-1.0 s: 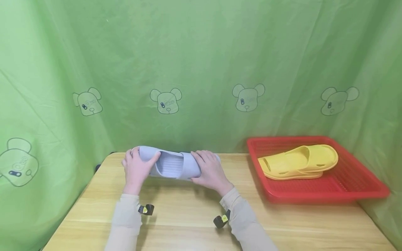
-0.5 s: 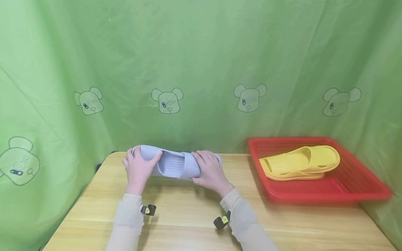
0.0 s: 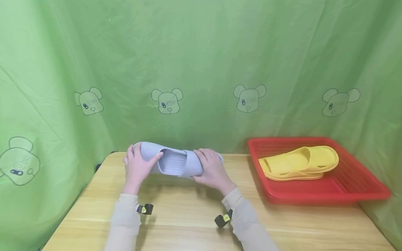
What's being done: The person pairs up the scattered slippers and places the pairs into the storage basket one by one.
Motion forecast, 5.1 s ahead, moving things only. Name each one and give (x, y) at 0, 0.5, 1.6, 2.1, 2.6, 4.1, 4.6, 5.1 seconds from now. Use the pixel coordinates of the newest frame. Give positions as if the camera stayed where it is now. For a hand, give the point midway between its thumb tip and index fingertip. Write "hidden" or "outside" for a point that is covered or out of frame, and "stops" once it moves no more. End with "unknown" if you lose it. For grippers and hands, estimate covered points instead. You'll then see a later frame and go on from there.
left hand: (162, 147) (168, 156) (174, 161) (175, 160) (172, 159) (177, 159) stops

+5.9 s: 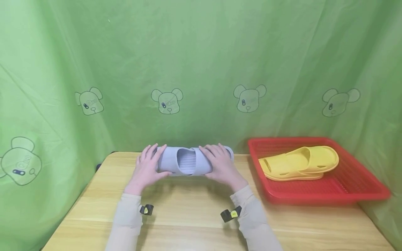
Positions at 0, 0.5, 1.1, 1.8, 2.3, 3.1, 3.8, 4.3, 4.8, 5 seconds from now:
pair of lavender slippers: (190, 160) (199, 156) (211, 153) (232, 149) (247, 146) (270, 146) (288, 148) (301, 148) (310, 150) (314, 151)
left hand: (179, 159) (175, 154) (176, 153) (190, 158) (201, 164) (213, 171) (221, 176) (227, 175) (237, 172) (241, 170)
right hand: (212, 160) (220, 156) (231, 153) (253, 149) (267, 146) (290, 147) (308, 148) (320, 149) (329, 151) (333, 152)

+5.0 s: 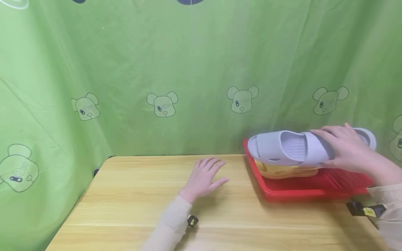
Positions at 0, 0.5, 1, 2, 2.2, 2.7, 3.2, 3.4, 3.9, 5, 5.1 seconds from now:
pair of lavender slippers: (306, 148) (313, 152) (315, 155) (312, 166) (312, 167) (310, 171) stops
left hand: (236, 169) (244, 167) (258, 167) (269, 164) unknown
right hand: (323, 148) (331, 153) (333, 156) (328, 164) (328, 165) (323, 169) (323, 170) (323, 169) (324, 167) (313, 160) (314, 160)

